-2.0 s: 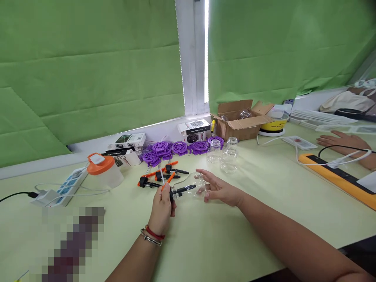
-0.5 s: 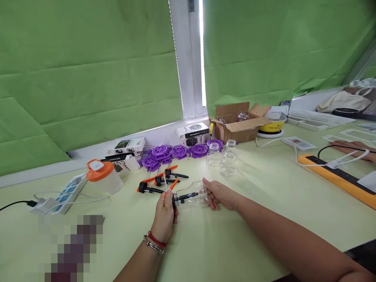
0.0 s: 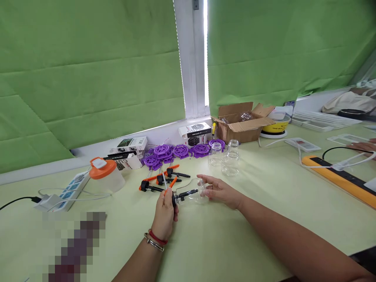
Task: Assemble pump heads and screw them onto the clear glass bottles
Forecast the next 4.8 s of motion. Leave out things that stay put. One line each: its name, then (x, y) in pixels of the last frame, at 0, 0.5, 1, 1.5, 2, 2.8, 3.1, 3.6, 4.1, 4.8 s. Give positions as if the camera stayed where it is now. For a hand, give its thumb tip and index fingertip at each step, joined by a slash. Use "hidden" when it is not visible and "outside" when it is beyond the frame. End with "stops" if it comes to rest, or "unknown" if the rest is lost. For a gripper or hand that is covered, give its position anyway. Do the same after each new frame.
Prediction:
right hand: (204, 191)/(198, 178) (205, 183)/(198, 187) (206, 190)/(197, 179) (204, 183)/(205, 194) (205, 181)/(201, 191) (205, 187)/(200, 189) (207, 178)/(201, 194) (206, 200)/(197, 179) (203, 191)/(201, 192) (202, 185)/(206, 197)

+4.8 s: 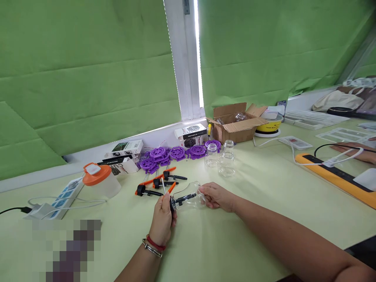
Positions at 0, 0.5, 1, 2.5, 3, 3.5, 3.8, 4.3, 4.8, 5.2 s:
black pump head with orange lever: (175, 201) (173, 199) (172, 199) (193, 152) stops
clear glass bottle: (193, 196) (192, 195) (186, 198) (194, 164) stops
black pump head with orange lever: (170, 175) (170, 175) (170, 175) (170, 175) (170, 177) (176, 191) (172, 190) (172, 195) stops
clear glass bottle: (226, 164) (226, 164) (226, 164) (226, 164) (226, 164) (226, 164) (227, 162) (227, 164) (209, 183) (211, 184)
right hand: (198, 187)/(203, 200) (199, 193)/(194, 195) (191, 212)/(184, 188) (186, 181)/(179, 175) (187, 178)/(181, 176) (199, 192)/(194, 187) (220, 168)/(238, 154) (222, 173)/(231, 158) (226, 190)/(209, 172) (225, 194)/(210, 175)

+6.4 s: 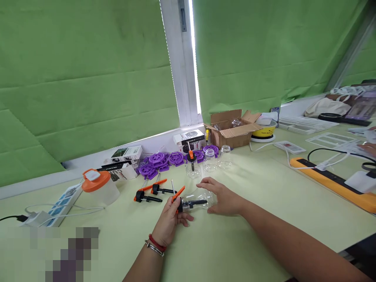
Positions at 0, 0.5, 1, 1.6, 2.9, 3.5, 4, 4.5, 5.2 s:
right hand: (210, 213)/(197, 187) (211, 216)/(198, 191) (209, 219)/(197, 192) (209, 219)/(196, 191) (208, 213)/(200, 185) (205, 192)/(198, 195) (206, 199)/(200, 193) (212, 208)/(201, 182) (209, 203)/(200, 183)

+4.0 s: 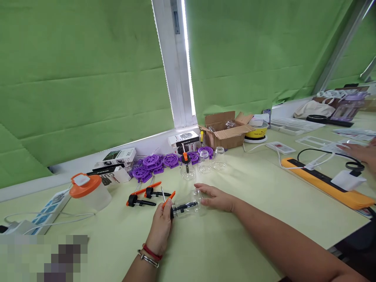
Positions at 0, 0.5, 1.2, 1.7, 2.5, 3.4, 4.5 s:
right hand: (200, 202)/(194, 195) (205, 211)/(196, 185) (202, 206)/(194, 185) (199, 194)/(194, 199) (200, 196)/(194, 197) (202, 204)/(194, 192) (202, 198)/(196, 202)

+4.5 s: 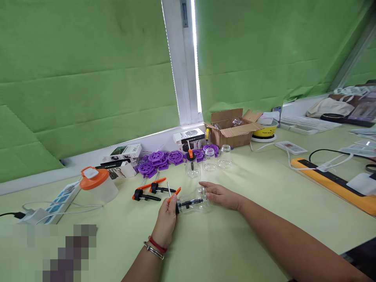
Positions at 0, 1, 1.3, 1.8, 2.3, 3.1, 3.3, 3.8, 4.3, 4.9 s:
black pump head with orange lever: (180, 206) (180, 206) (179, 206) (180, 207) (182, 207) (182, 206) (182, 205) (190, 197) (209, 169) (205, 162)
clear glass bottle: (199, 201) (199, 201) (198, 201) (199, 202) (200, 201) (201, 202) (201, 201) (205, 194) (212, 180) (208, 173)
left hand: (177, 193)/(181, 202) (176, 193)/(178, 205) (176, 193)/(179, 205) (177, 194)/(179, 206) (177, 193)/(179, 206) (178, 194)/(180, 205) (177, 195)/(180, 204) (186, 205)/(180, 196) (189, 207)/(183, 198) (189, 207)/(184, 198)
right hand: (207, 195)/(201, 199) (207, 200)/(199, 193) (209, 214)/(199, 186) (205, 192)/(198, 195) (210, 213)/(201, 189) (206, 199)/(200, 194) (207, 200)/(200, 191) (209, 207)/(198, 183) (211, 191)/(208, 173) (205, 182)/(207, 167)

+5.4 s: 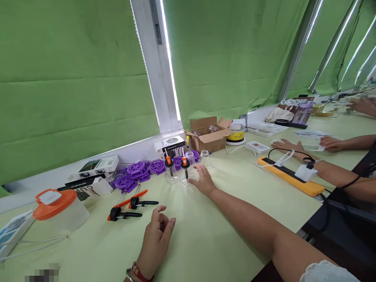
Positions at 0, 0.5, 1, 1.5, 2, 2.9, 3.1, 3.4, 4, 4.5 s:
black pump head with orange lever: (138, 202) (138, 202) (141, 205) (154, 209) (152, 208) (159, 212) (160, 212) (162, 213) stops
clear glass bottle: (205, 160) (205, 163) (211, 162) (213, 158) (194, 186) (188, 199) (188, 200) (186, 203) stops
left hand: (173, 219)/(167, 209) (133, 210)/(128, 203) (140, 211)/(144, 200) (156, 214)/(151, 199) (154, 214)/(152, 200) (160, 217)/(160, 203) (161, 218)/(160, 203) (164, 219)/(164, 204) (167, 221)/(165, 206) (167, 221)/(165, 206)
right hand: (188, 179)/(192, 167) (200, 171)/(210, 158) (206, 169)/(218, 161) (206, 167)/(218, 157) (203, 197)/(197, 174) (196, 202)/(192, 186) (195, 201)/(191, 186) (192, 206)/(188, 190) (191, 208)/(187, 191) (193, 211)/(188, 191)

